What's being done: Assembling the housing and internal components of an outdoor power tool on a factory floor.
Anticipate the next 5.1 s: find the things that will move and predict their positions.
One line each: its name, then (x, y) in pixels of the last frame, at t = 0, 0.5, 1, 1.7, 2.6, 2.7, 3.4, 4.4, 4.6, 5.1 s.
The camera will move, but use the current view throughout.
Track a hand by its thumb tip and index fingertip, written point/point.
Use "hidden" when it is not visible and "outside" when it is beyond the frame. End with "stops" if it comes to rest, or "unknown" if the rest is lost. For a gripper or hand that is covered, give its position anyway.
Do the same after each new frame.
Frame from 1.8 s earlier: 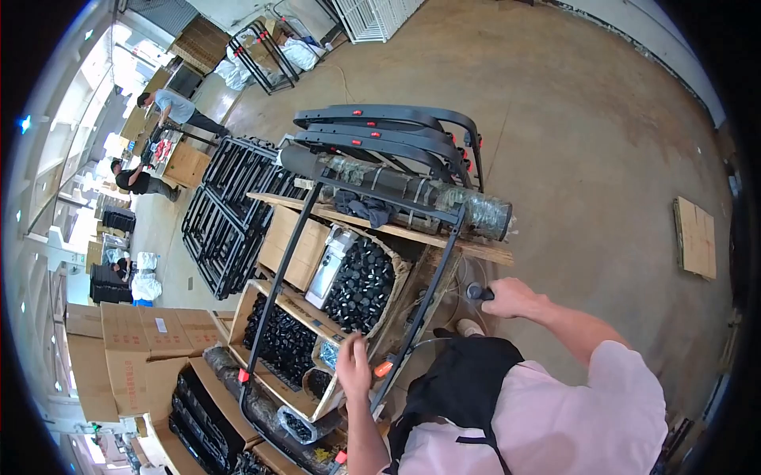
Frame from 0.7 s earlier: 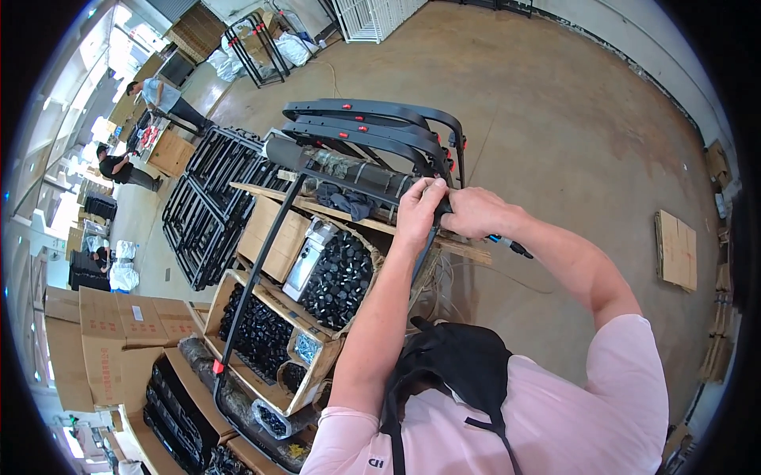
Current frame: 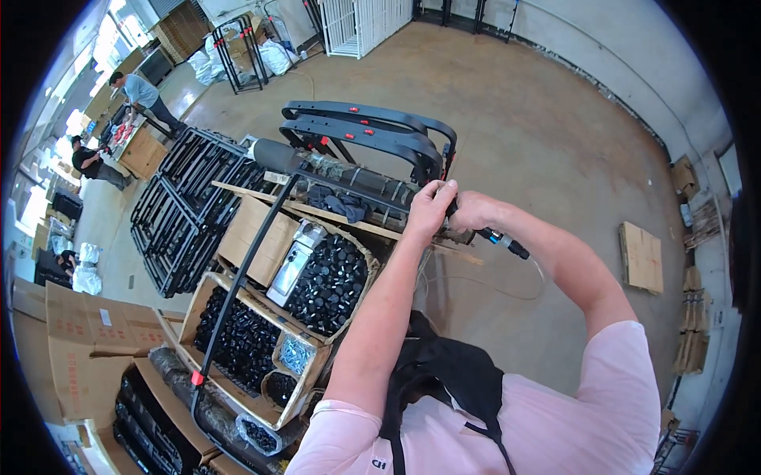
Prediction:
pneumatic drill: (452, 208) (452, 202) (312, 145) (271, 142) (296, 154) (295, 152) (243, 247) (237, 396) stops
left hand: (454, 183)/(456, 193) (452, 178)/(457, 186) (303, 124)/(314, 131) (263, 129)/(273, 133) (271, 133)/(272, 142) (270, 133)/(271, 143) (220, 259)/(249, 255) (231, 394)/(246, 400) (229, 393)/(245, 399) (228, 388)/(239, 398)
right hand: (457, 229)/(463, 227) (452, 224)/(454, 224) (315, 160)/(326, 156) (278, 155)/(289, 156) (283, 163)/(285, 166) (284, 162)/(286, 165) (256, 258)/(246, 240) (261, 408)/(239, 390) (262, 405)/(239, 388) (257, 402)/(232, 383)

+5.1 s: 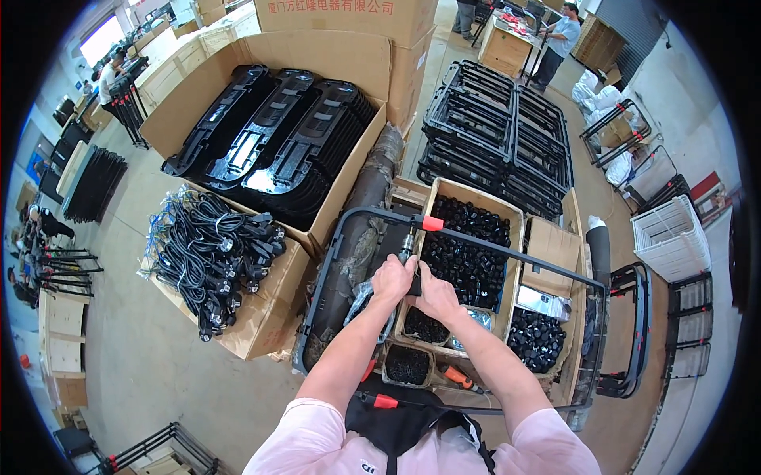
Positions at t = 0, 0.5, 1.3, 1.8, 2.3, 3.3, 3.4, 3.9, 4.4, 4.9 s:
pneumatic drill: (411, 268) (409, 265) (411, 273) (419, 274) (421, 270) (421, 262) (422, 262) (422, 268) (434, 311) (370, 433)
left hand: (415, 258)/(396, 266) (416, 260)/(394, 264) (416, 270)/(394, 269) (425, 272)/(402, 272) (427, 267)/(404, 267) (429, 262)/(404, 261) (429, 264)/(404, 261) (429, 269)/(406, 265) (442, 319)/(426, 317) (381, 439)/(373, 434)
right hand: (410, 298)/(424, 264) (406, 299)/(413, 273) (411, 311)/(420, 286) (420, 309)/(431, 286) (421, 307)/(434, 280) (423, 301)/(429, 279) (423, 303)/(429, 280) (421, 308)/(428, 285) (431, 362)/(443, 335) (380, 462)/(384, 442)

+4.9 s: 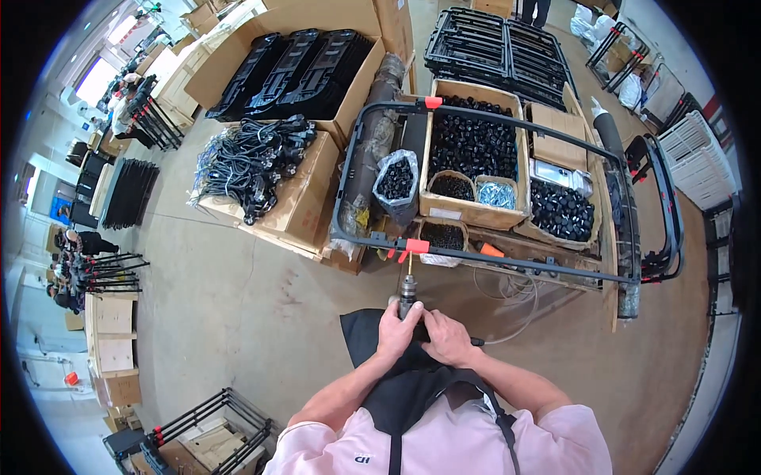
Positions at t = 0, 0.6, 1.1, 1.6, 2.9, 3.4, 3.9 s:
pneumatic drill: (409, 302) (398, 294) (398, 288) (400, 282) (410, 295) (410, 290) (412, 282)
left hand: (420, 303)/(413, 306) (402, 290)/(399, 302) (401, 284)/(398, 299) (403, 278)/(399, 291) (413, 292)/(411, 305) (413, 288)/(411, 300) (417, 282)/(411, 291)
right hand: (424, 343)/(425, 310) (404, 334)/(413, 307) (406, 330)/(416, 303) (408, 323)/(416, 297) (416, 338)/(423, 308) (418, 334)/(428, 302) (419, 328)/(429, 296)

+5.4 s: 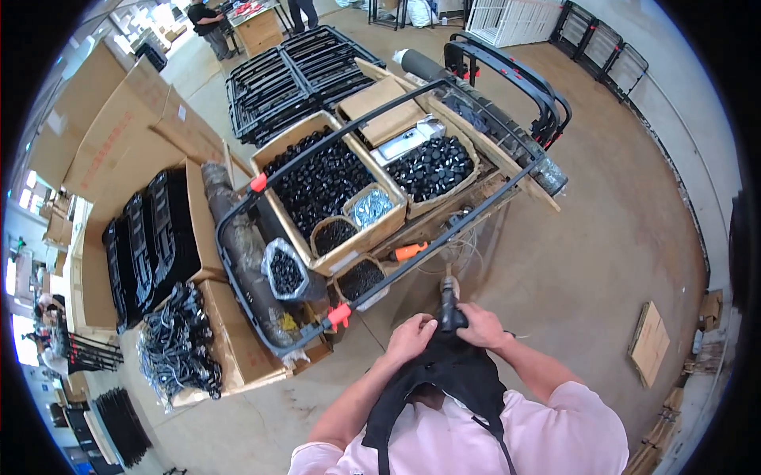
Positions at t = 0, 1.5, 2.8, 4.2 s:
pneumatic drill: (449, 309) hidden (500, 211) (500, 211)
round black plastic foot: hidden (402, 161) (436, 88) (433, 85)
round black plastic foot: hidden (417, 169) (532, 172) (538, 168)
left hand: (430, 321)/(427, 319) (405, 158)/(399, 157) (433, 87)/(438, 82) (437, 82)/(436, 81)
right hand: (460, 331)/(459, 305) (422, 180)/(421, 178) (532, 178)/(529, 169) (536, 168)/(544, 169)

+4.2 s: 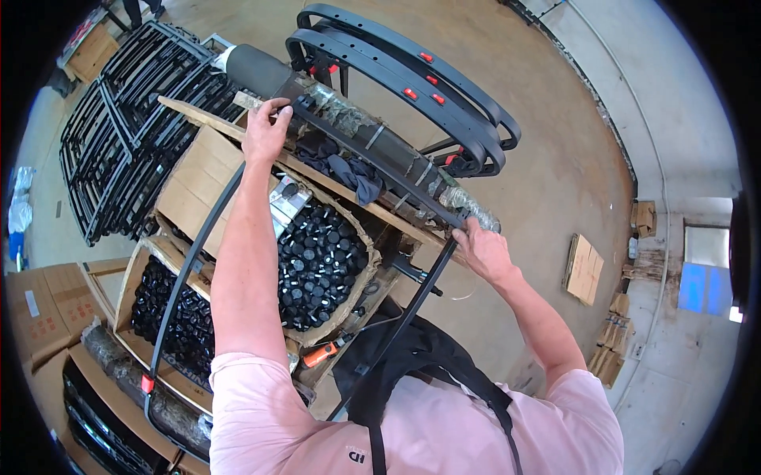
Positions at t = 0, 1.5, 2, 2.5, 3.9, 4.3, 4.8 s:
left hand: (285, 108)/(285, 102) (294, 112)/(280, 95) (297, 115)/(270, 98) (238, 113)/(213, 113) (304, 110)/(281, 115) (294, 119)/(272, 114) (199, 454)/(201, 452)
right hand: (459, 236)/(469, 231) (477, 250)/(475, 247) (464, 249)/(472, 241) (455, 237)/(473, 252) (456, 244)/(474, 242) (452, 236)/(464, 229) (454, 203)/(458, 200)

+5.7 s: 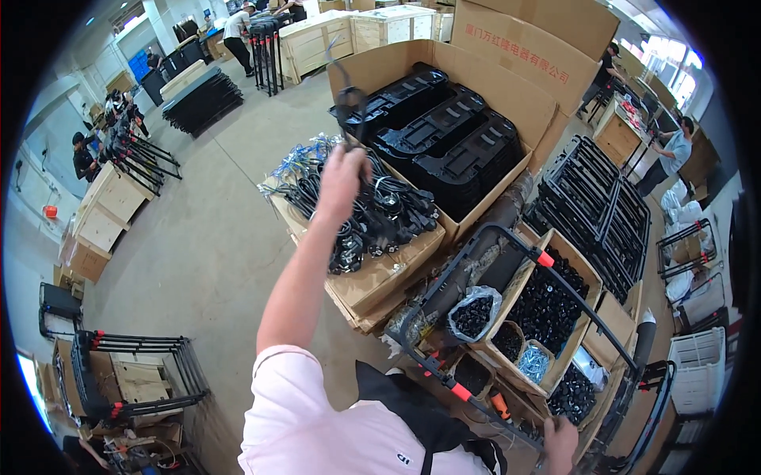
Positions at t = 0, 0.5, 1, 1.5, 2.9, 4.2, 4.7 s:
black power cord: (352, 123) (525, 295) (523, 334) (534, 395) outside (412, 424) (395, 401)
left hand: (368, 153)/(371, 160) (498, 315)/(489, 328) (506, 345)/(499, 366) (492, 407)/(482, 420) (499, 456)/(494, 457) (424, 398)/(426, 404) (403, 370)/(406, 379)
right hand: (552, 421)/(554, 425) (554, 283)/(534, 275) (565, 291)/(547, 295) (627, 347)/(620, 346) outside (413, 435)/(412, 435) (397, 411)/(397, 413)

